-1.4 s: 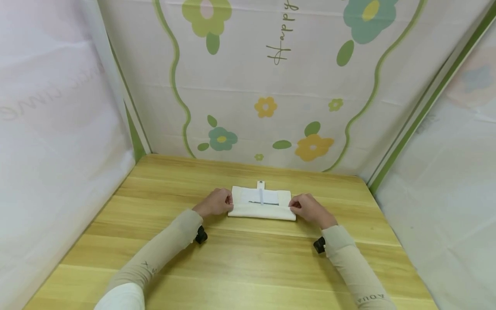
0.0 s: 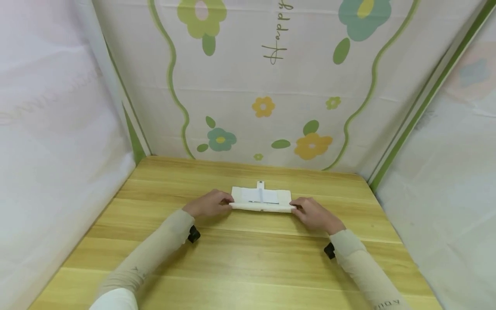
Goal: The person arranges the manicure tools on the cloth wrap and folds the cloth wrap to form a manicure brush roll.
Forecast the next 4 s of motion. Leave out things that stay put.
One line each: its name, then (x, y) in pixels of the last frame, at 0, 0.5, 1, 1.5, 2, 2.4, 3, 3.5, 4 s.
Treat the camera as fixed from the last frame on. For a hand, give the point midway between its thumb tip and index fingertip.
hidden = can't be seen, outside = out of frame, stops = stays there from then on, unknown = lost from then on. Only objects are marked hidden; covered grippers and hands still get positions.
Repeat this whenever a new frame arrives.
left hand: (232, 209) (231, 200) (233, 196) (252, 199) stops
right hand: (291, 210) (290, 201) (289, 197) (282, 189) (263, 185) (262, 180) (261, 192) (260, 197) (259, 200)

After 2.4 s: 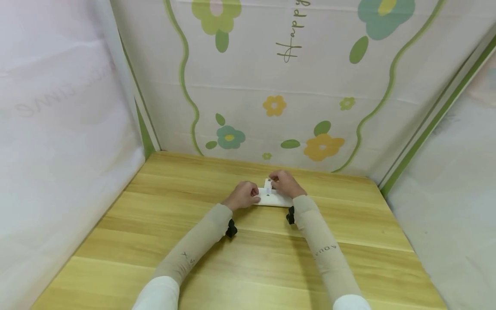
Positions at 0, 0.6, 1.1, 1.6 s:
right hand: (271, 180) (269, 192) (268, 197) (267, 200)

